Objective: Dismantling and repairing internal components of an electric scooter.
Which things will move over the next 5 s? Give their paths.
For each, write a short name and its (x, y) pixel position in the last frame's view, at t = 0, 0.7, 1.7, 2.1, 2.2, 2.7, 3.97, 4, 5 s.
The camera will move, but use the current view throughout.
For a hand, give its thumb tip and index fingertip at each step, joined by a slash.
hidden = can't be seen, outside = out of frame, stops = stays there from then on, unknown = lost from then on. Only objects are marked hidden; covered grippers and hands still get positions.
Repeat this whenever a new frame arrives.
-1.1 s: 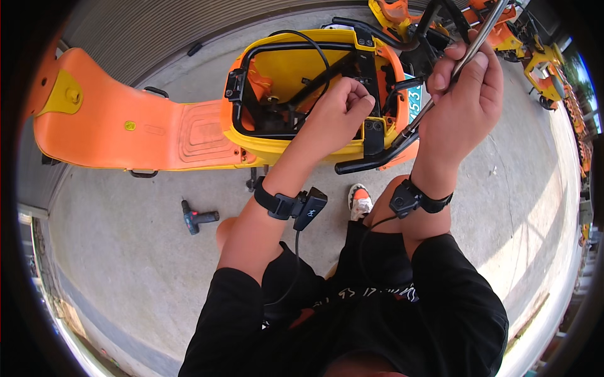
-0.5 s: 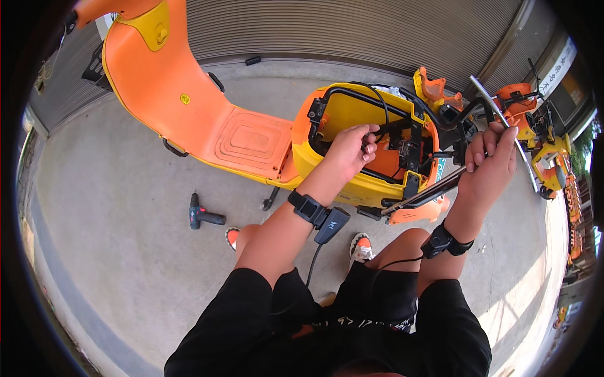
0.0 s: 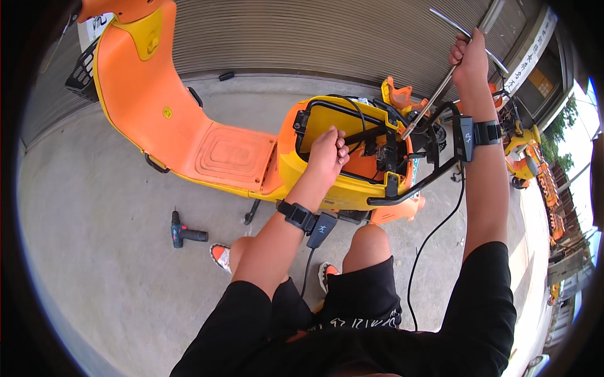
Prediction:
T-handle socket wrench: (442, 87) (424, 83) (423, 85) (420, 77) (420, 76) (422, 87) (430, 84) (429, 85) (418, 80)
right hand: (474, 29)/(456, 34) (452, 40)/(436, 43) (449, 41)/(436, 45) (439, 37)/(427, 45) (437, 35)/(426, 48) (461, 49)/(448, 51) (442, 49)/(451, 48) (440, 46)/(449, 46) (429, 28)/(425, 37)

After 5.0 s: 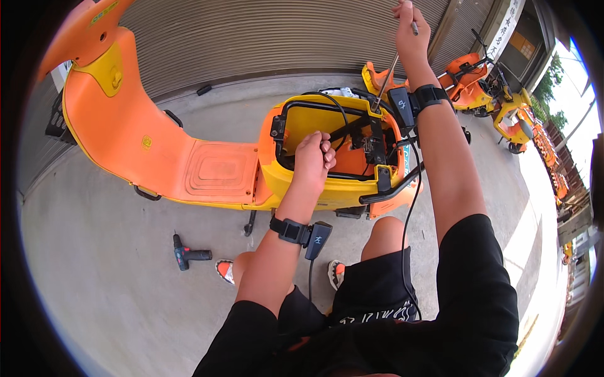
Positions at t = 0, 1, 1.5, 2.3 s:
T-handle socket wrench: (394, 62) (403, 57) (401, 60) (380, 44)
right hand: (397, 5)/(395, 15) (404, 21)/(401, 30) (391, 21)/(402, 23) (395, 2)/(379, 3)

